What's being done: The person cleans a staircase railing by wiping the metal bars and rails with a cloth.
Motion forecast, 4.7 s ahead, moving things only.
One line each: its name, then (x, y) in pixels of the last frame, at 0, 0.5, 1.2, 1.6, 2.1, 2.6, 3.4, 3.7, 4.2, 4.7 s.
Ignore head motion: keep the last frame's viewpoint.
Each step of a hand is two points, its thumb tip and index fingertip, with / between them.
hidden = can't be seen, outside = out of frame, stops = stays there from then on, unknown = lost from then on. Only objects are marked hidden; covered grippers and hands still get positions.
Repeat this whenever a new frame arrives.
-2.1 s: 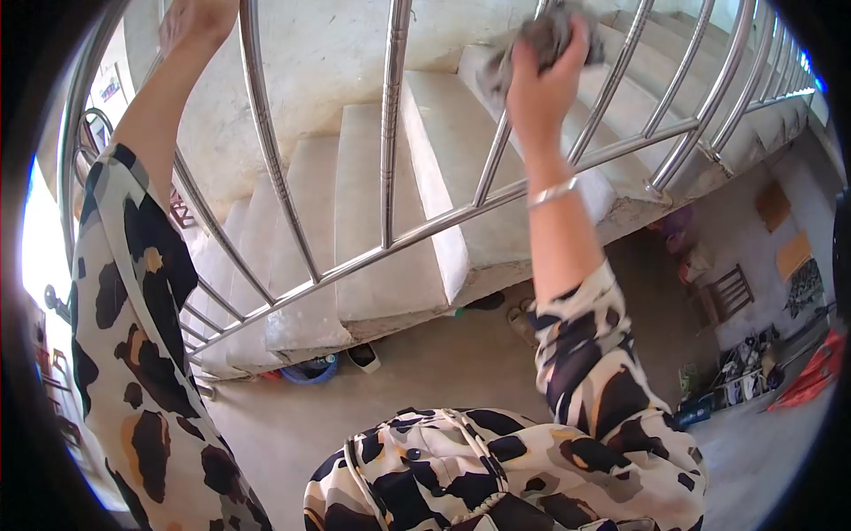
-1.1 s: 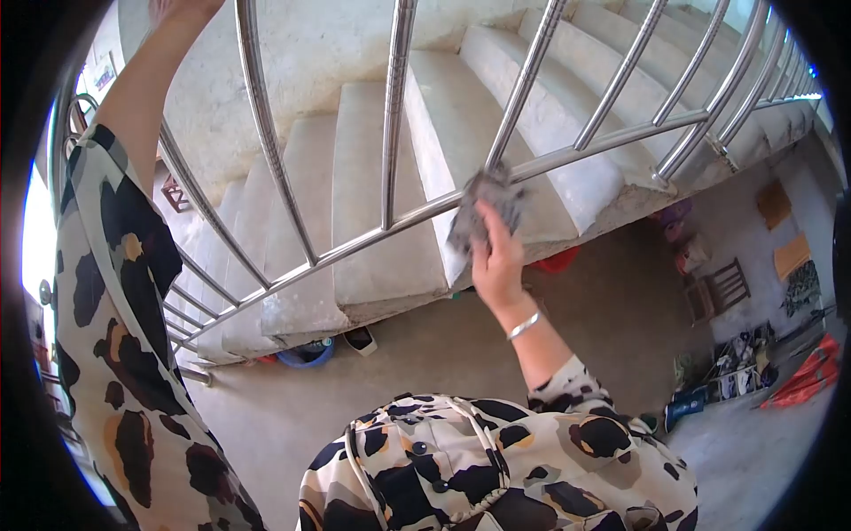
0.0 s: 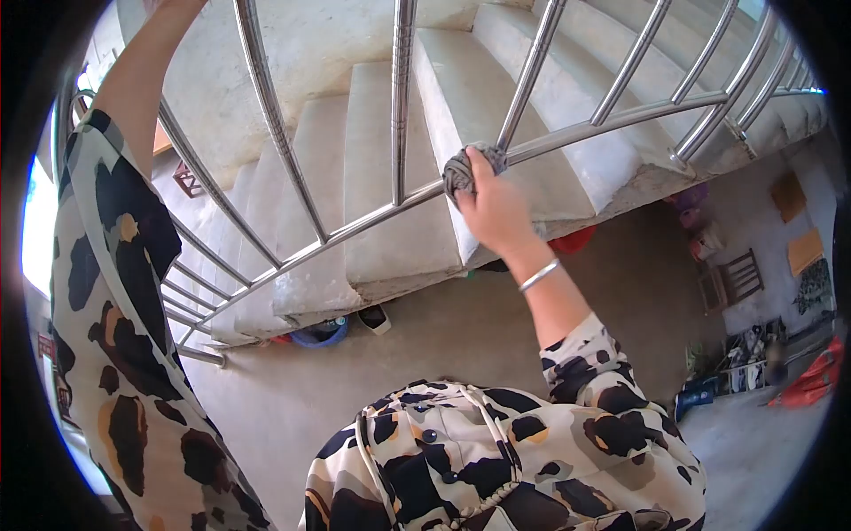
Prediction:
gray cleaning cloth: (472, 170) (489, 40) (409, 147) outside (423, 182) (420, 196) (416, 216) (381, 286) (254, 49) (290, 186)
right hand: (465, 200)/(475, 162) (512, 11)/outside (399, 148)/(426, 112) unknown

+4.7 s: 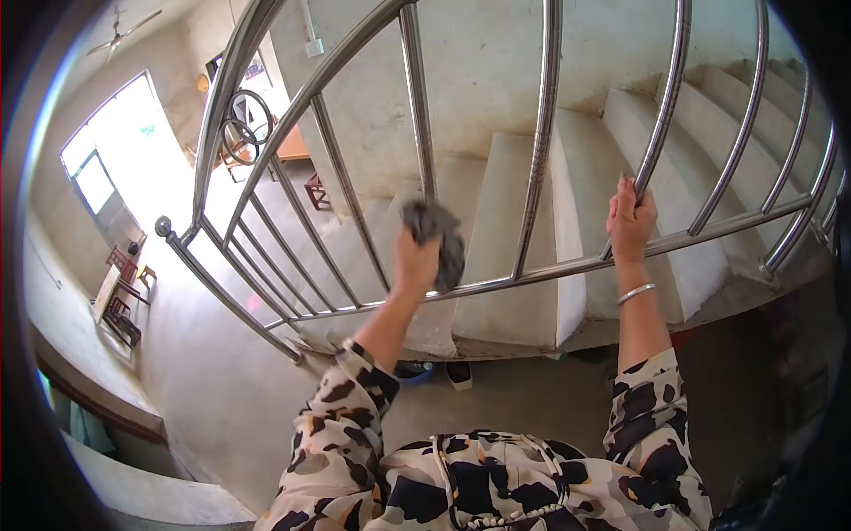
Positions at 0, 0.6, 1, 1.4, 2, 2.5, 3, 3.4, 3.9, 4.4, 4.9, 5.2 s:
gray cleaning cloth: (435, 239) (437, 262) (513, 275) (486, 312) (499, 271) (422, 329) (577, 308) (459, 287) (408, 127) (397, 260) (350, 233) (387, 299)
left hand: (437, 234)/(432, 222) (441, 262)/(434, 249) (506, 280)/(487, 251) (481, 317)/(474, 293) (493, 276)/(483, 259) (426, 316)/(423, 313) (564, 286)/(573, 288) (451, 276)/(466, 275) (388, 123)/(391, 122) (381, 246)/(374, 241) (352, 241)/(350, 233) (376, 286)/(376, 285)

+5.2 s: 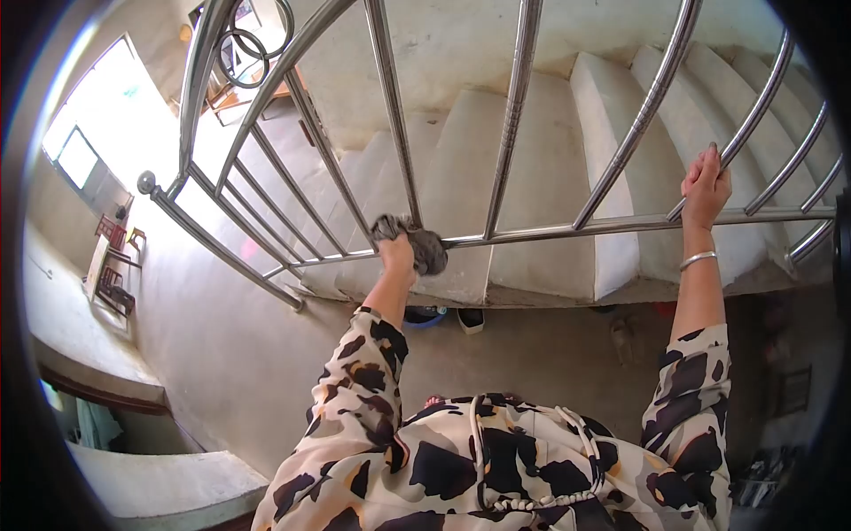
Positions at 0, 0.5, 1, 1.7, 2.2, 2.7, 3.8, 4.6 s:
gray cleaning cloth: (412, 243) (431, 97) (438, 242) (479, 227) (488, 231) (392, 269) (358, 213) (392, 256)
left hand: (400, 229)/(399, 227) (424, 113)/(432, 84) (433, 251)/(439, 234) (470, 248)/(475, 227) (466, 250)/(465, 224) (395, 266)/(392, 258) (344, 212)/(343, 193) (395, 248)/(392, 241)

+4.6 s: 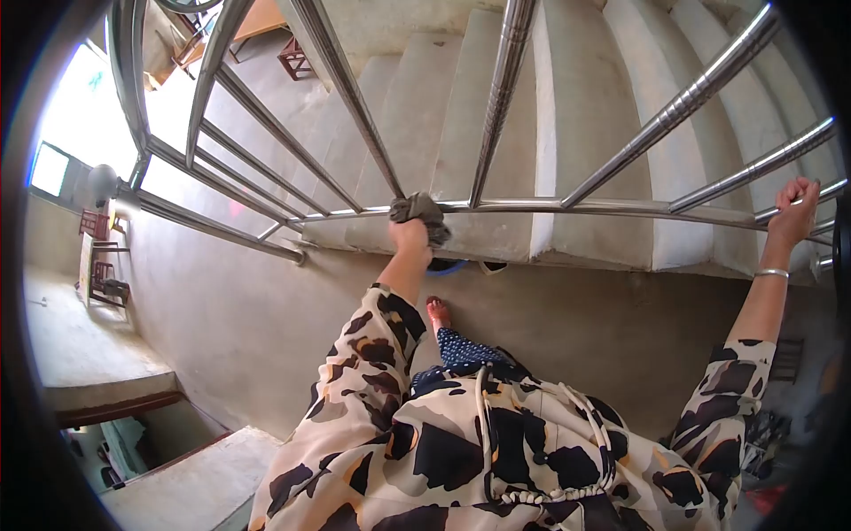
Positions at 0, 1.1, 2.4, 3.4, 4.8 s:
gray cleaning cloth: (420, 216) (225, 123) (360, 215) (412, 226) (381, 208)
left hand: (424, 207)/(419, 198) (246, 141)/(227, 125) (355, 228)/(354, 221) (406, 222)/(400, 211) (381, 194)/(379, 193)

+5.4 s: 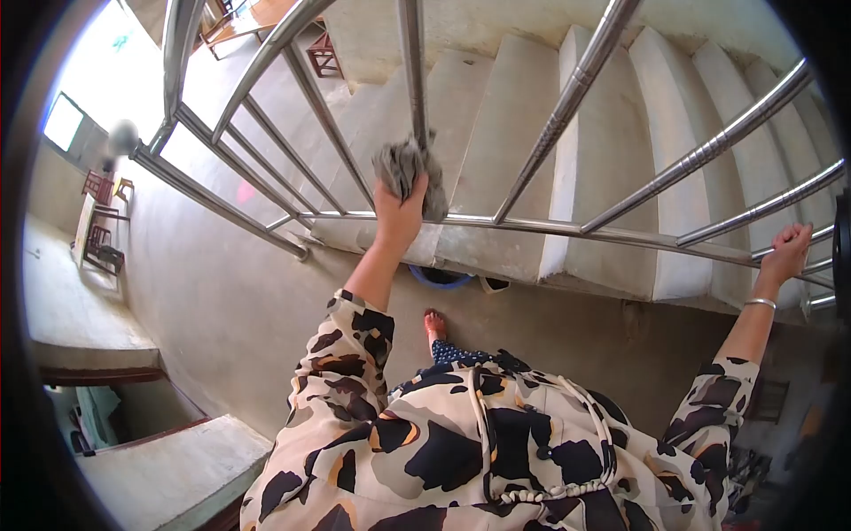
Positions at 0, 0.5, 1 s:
gray cleaning cloth: (410, 173) (492, 221) (425, 193)
left hand: (426, 176)/(416, 165) (496, 229)/(485, 222) (421, 181)/(419, 177)

